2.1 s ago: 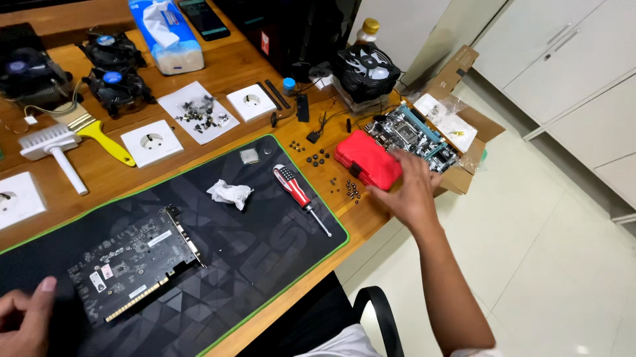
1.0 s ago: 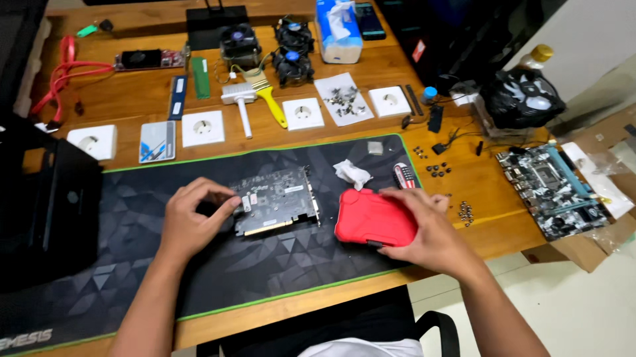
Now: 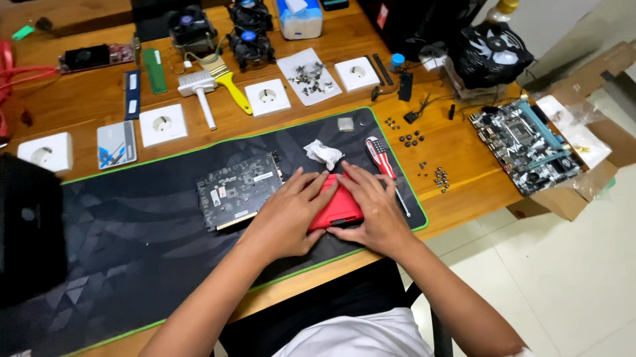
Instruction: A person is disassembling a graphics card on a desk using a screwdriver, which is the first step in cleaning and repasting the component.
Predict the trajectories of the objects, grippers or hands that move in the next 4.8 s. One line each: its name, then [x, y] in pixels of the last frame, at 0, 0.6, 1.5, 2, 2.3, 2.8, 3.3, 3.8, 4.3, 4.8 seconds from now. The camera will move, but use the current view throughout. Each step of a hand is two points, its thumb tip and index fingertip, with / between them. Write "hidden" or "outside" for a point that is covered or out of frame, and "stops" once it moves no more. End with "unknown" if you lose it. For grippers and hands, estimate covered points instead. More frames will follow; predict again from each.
red screwdriver bit case: [338, 202] [339, 201] [340, 195] [341, 191] [340, 196] [346, 195] [342, 189] stops
left hand: [325, 235]/[336, 186] [321, 235]/[334, 180] [331, 225]/[326, 182] [333, 213]/[326, 170] [330, 225]/[320, 169] [317, 234]/[303, 150] [322, 246]/[311, 155] [323, 245]/[317, 162] [328, 239]/[325, 205] [335, 242]/[328, 231]
right hand: [330, 233]/[336, 175] [339, 228]/[343, 172] [346, 226]/[357, 167] [349, 215]/[350, 171] [358, 205]/[349, 187] [359, 164]/[356, 141] [341, 141]/[339, 130] [345, 149]/[341, 138] [385, 206]/[383, 199] [388, 212]/[389, 203]

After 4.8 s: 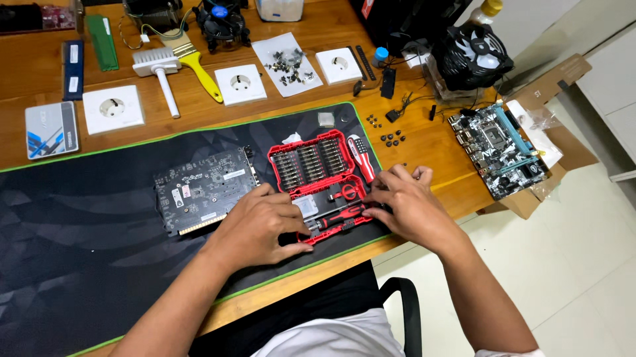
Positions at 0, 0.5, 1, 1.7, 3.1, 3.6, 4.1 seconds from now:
small red and black screwdriver: [340, 215] [340, 215] [340, 215] [338, 216] [123, 185] [145, 199] [144, 197]
left hand: [314, 249]/[307, 236] [313, 250]/[301, 242] [310, 256]/[293, 243] [307, 254]/[310, 225] [122, 194]/[105, 167] [147, 207]/[128, 170] [168, 217]/[174, 214]
right hand: [369, 215]/[370, 205] [368, 216]/[373, 205] [366, 217]/[368, 204] [365, 220]/[357, 202] [268, 134]/[269, 112] [230, 189]/[225, 183] [233, 212]/[211, 196]

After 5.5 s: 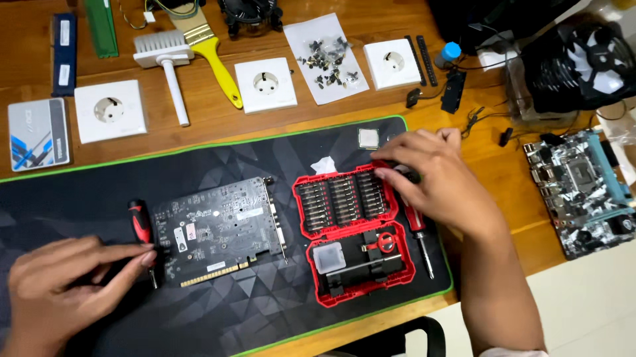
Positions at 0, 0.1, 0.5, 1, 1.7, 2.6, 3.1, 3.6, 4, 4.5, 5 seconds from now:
crumpled white tissue: [324, 166] [324, 166] [322, 165] [325, 162] [324, 132] stops
stars-and-stripes screwdriver: [416, 220] [416, 220] [416, 220] [416, 220] [416, 220] [466, 190] [506, 173] [513, 169] [508, 178] stops
left hand: [148, 249]/[148, 244] [150, 250]/[151, 245] [156, 261]/[155, 257] [152, 278]/[149, 278] [152, 281]/[151, 275] [158, 283]/[170, 261] [143, 275]/[168, 248] [158, 269]/[161, 254] [145, 263]/[143, 254] [99, 260]/[98, 249] [133, 264]/[133, 252]
right hand: [377, 178]/[370, 161] [370, 175]/[365, 163] [313, 167]/[334, 171] [321, 160]/[330, 164] [377, 170]/[382, 152] [465, 206]/[472, 178] [508, 178]/[517, 159] [504, 173]/[514, 154] [393, 147]/[392, 144] [387, 151]/[388, 148] [372, 178]/[373, 177]

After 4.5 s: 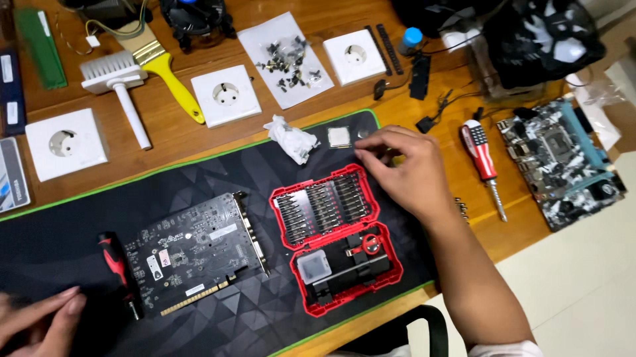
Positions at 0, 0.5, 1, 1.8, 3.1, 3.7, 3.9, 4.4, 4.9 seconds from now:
left hand: [77, 301]/[75, 290] [110, 303]/[107, 292] [113, 303]/[109, 294] [126, 297]/[114, 297] [119, 302]/[116, 291] [119, 302]/[116, 290] [119, 300]/[113, 293] [71, 344]/[94, 304] [59, 344]/[90, 308]
right hand: [355, 153]/[356, 151] [342, 184]/[343, 183] [341, 213]/[340, 212] [329, 184]/[329, 182] [334, 206]/[334, 203] [345, 182]/[344, 180] [362, 163]/[362, 162] [365, 184]/[365, 184] [363, 187]/[363, 188]

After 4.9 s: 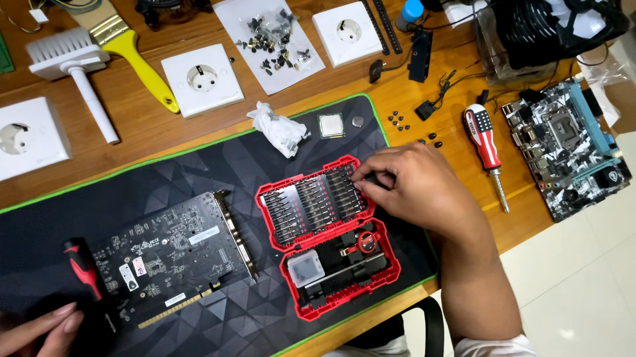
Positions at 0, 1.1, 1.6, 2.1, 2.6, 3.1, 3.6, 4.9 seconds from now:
small red and black screwdriver: [86, 276] [86, 276] [86, 276] [86, 276] [86, 276] [86, 276] [86, 276] [77, 338]
small metal screwdriver bit: hidden [349, 210] [349, 210] [349, 210] [352, 206] [341, 190] [340, 167] outside
left hand: [40, 350]/[72, 310] [84, 327]/[93, 294] [87, 310]/[84, 299] [90, 306]/[84, 297] [90, 307]/[86, 296] [66, 304]/[56, 303] outside outside
right hand: [358, 182]/[358, 182] [350, 205]/[365, 208] [352, 207]/[370, 209] [352, 209]/[365, 211] [356, 205]/[360, 209] [347, 201]/[347, 193] [345, 178]/[346, 174] outside

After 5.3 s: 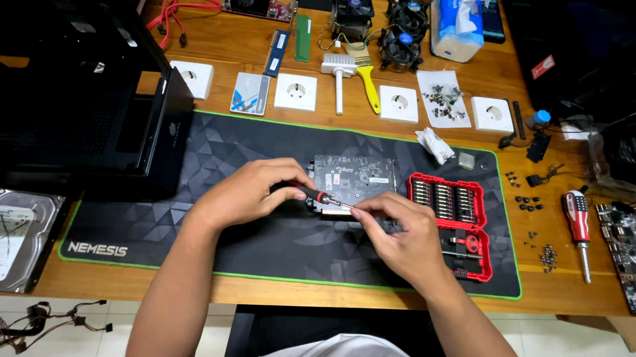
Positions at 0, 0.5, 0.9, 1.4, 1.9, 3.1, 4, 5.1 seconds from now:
small red and black screwdriver: [311, 194] [313, 188] [321, 183] [318, 179] [345, 174] [380, 168] [372, 167] [370, 183]
small metal screwdriver bit: [347, 206] [348, 202] [353, 195] [353, 194] hidden hidden hidden hidden
left hand: [310, 195]/[313, 190] [313, 190]/[315, 187] [317, 180]/[323, 180] [322, 180]/[324, 167] [329, 187]/[323, 128] [340, 183]/[349, 179] [376, 174]/[380, 152] [367, 190]/[368, 184]
right hand: [355, 211]/[352, 210] [355, 209]/[354, 207] [359, 198]/[358, 200] [355, 198]/[355, 192] [332, 215]/[329, 195] [364, 194]/[362, 175] [369, 194]/[377, 178] [365, 186]/[351, 169]

